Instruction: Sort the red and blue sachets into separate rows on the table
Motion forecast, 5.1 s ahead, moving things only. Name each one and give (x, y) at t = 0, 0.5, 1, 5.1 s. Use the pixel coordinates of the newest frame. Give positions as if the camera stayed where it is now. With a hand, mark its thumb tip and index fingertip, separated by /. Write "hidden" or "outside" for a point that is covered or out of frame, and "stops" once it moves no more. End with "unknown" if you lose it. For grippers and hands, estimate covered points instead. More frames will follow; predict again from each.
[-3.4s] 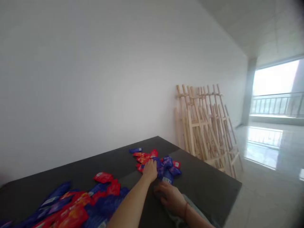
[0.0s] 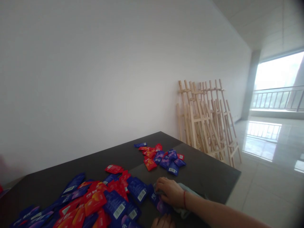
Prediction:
grey cloth: (187, 198) (196, 201) (192, 202) (174, 196)
blue sachet: (159, 200) (159, 199) (157, 192) hidden
red sachet: (150, 164) (150, 164) (150, 164) (153, 183)
right hand: (163, 196)/(156, 193) (166, 196)/(160, 192) (166, 190)/(161, 188) (157, 191)/(152, 187)

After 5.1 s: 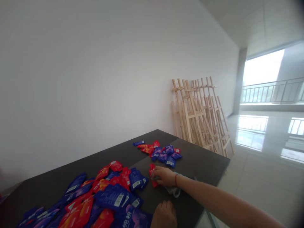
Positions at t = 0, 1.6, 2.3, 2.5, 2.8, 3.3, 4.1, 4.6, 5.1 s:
grey cloth: (173, 186) (178, 175) (166, 170) (166, 170) (166, 170) (166, 170) (166, 170) (166, 170) (174, 184)
blue sachet: (139, 143) (139, 143) (139, 143) (139, 143) (139, 143) (145, 142) (155, 149) (162, 158) hidden
bunch of red sachets: (149, 148) (149, 148) (150, 145) (150, 150) (149, 153) (151, 158) (154, 163) (159, 164) hidden
right hand: (158, 182)/(153, 180) (161, 179)/(156, 177) (157, 148)/(154, 148) (152, 146)/(151, 144) (150, 146)/(151, 144) (151, 151)/(150, 149) (154, 156)/(153, 156) (163, 167)/(162, 166) (170, 177)/(169, 179)

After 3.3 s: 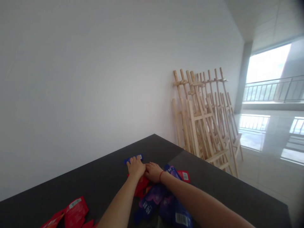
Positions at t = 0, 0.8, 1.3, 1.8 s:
blue sachet: (133, 159) (148, 174) (158, 206) hidden
bunch of red sachets: (143, 184) (145, 198) (152, 215) hidden
red sachet: hidden hidden (152, 205) (149, 210)
left hand: (141, 163)/(138, 157) (145, 176)/(143, 176) (152, 215)/(148, 207) unknown
right hand: (143, 173)/(142, 168) (145, 188)/(145, 183) (160, 227)/(159, 218) outside

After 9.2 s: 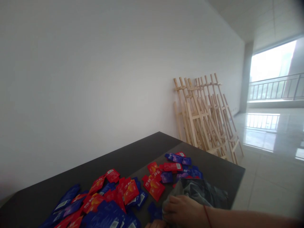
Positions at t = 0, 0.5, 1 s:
grey cloth: (196, 193) (204, 190) (204, 191)
blue sachet: (155, 212) (161, 213) (126, 193)
right hand: (171, 227)/(166, 221) (179, 213)/(172, 209) (178, 212)/(169, 206)

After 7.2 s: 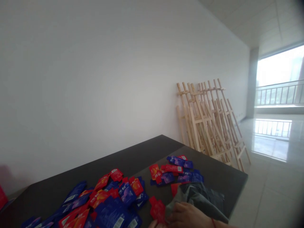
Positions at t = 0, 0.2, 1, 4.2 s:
grey cloth: (197, 198) (204, 194) (204, 192) (193, 197)
red sachet: (158, 210) (150, 201) (130, 176) (121, 186)
red sachet: (154, 170) (154, 170) (154, 170) (160, 203)
right hand: outside (183, 213)/(175, 211) (176, 210)/(173, 207) outside

